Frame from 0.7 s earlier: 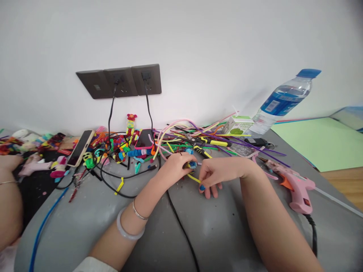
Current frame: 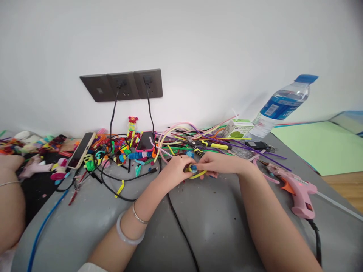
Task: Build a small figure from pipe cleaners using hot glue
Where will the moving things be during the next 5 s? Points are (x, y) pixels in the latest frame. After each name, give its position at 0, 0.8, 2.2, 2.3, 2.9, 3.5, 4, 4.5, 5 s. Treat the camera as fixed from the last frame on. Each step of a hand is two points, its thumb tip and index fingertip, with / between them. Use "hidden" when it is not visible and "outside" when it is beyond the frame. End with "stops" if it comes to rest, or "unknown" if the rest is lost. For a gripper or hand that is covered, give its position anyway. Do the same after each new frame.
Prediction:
left hand: (192, 172)/(198, 169) (191, 171)/(198, 166) (191, 169)/(195, 165) (191, 169)/(195, 165) (193, 169)/(195, 165) (192, 169)/(197, 163) (185, 167)/(193, 164) (186, 164)/(190, 160) (188, 163)/(192, 159)
right hand: (192, 169)/(203, 181) (193, 172)/(206, 182) (208, 170)/(210, 169) (208, 169)/(209, 167) (197, 158)/(199, 157) (193, 156)/(190, 156) (193, 157)/(190, 157) (195, 160)/(192, 159) (197, 162)/(194, 161)

